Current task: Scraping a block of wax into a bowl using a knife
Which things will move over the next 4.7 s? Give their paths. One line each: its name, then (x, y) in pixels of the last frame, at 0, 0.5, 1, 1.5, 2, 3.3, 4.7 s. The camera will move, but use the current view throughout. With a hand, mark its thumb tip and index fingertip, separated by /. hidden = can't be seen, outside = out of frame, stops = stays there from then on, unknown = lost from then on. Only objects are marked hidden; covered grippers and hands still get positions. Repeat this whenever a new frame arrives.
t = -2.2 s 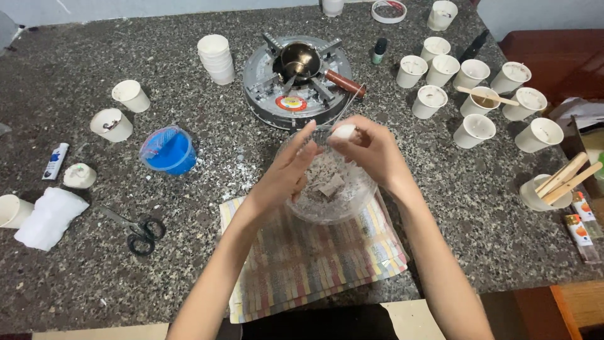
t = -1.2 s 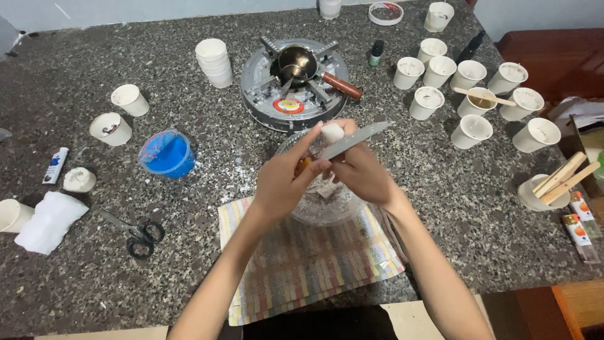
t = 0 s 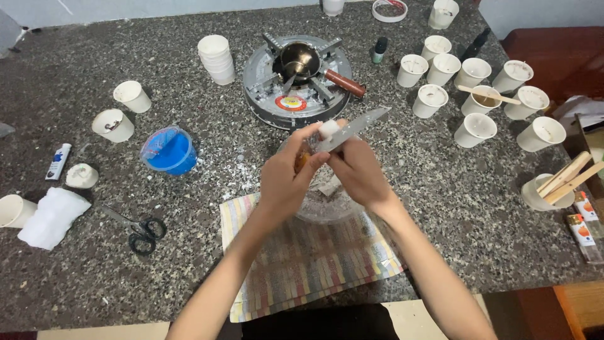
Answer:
knife with orange handle: (334, 141) (331, 131) (332, 135) (328, 131) (321, 128) (320, 128) (331, 134)
small white wax block: (329, 130) (327, 135) (330, 129) (323, 137) (321, 141) (324, 145) (337, 139)
left hand: (324, 153)/(318, 124) (319, 148)/(319, 130) (321, 146)/(324, 123) (316, 146)/(316, 132) (312, 143)/(312, 138) (312, 143)/(312, 144) (319, 150)/(321, 134)
right hand: (318, 144)/(332, 166) (320, 150)/(331, 162) (331, 143)/(328, 137) (317, 153)/(323, 146) (311, 155)/(320, 145) (314, 156)/(314, 159) (328, 154)/(334, 164)

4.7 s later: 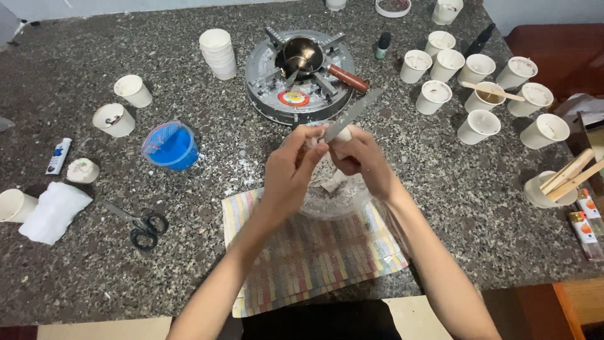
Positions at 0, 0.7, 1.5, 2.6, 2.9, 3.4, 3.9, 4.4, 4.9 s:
knife with orange handle: (335, 128) (337, 132) (337, 131) (333, 125) (329, 122) (321, 121) (333, 128) (328, 127) (320, 122)
small white wax block: (342, 134) (332, 129) (336, 126) (331, 131) (330, 132) (323, 135) (328, 127) (324, 139) (323, 145)
left hand: (323, 145)/(325, 129) (323, 144)/(322, 121) (326, 140)/(329, 112) (317, 139)/(323, 124) (316, 138)/(321, 127) (311, 133)/(312, 137) (321, 140)/(326, 119) (316, 140)/(316, 130) (310, 138)/(306, 138)
right hand: (332, 150)/(338, 159) (333, 156)/(322, 148) (337, 146)/(326, 131) (332, 139)/(325, 145) (325, 143)/(326, 143) (317, 149)/(323, 141) (342, 129)/(320, 136) (329, 134)/(317, 153) (325, 140)/(319, 161)

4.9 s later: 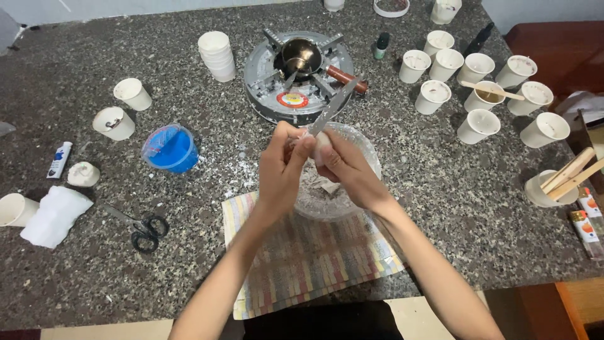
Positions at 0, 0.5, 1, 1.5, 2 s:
knife with orange handle: (319, 124) (342, 140) (337, 139) (346, 148) (347, 144)
small white wax block: (322, 146) (332, 130) (344, 136) (343, 133) (345, 132)
left hand: (309, 140)/(305, 140) (329, 151)/(323, 116) (326, 149)/(324, 118) (337, 159)/(331, 126) (336, 156)/(335, 124)
right hand: (323, 142)/(318, 162) (341, 122)/(317, 142) (346, 129)/(339, 139) (351, 118)/(334, 136) (353, 121)/(338, 142)

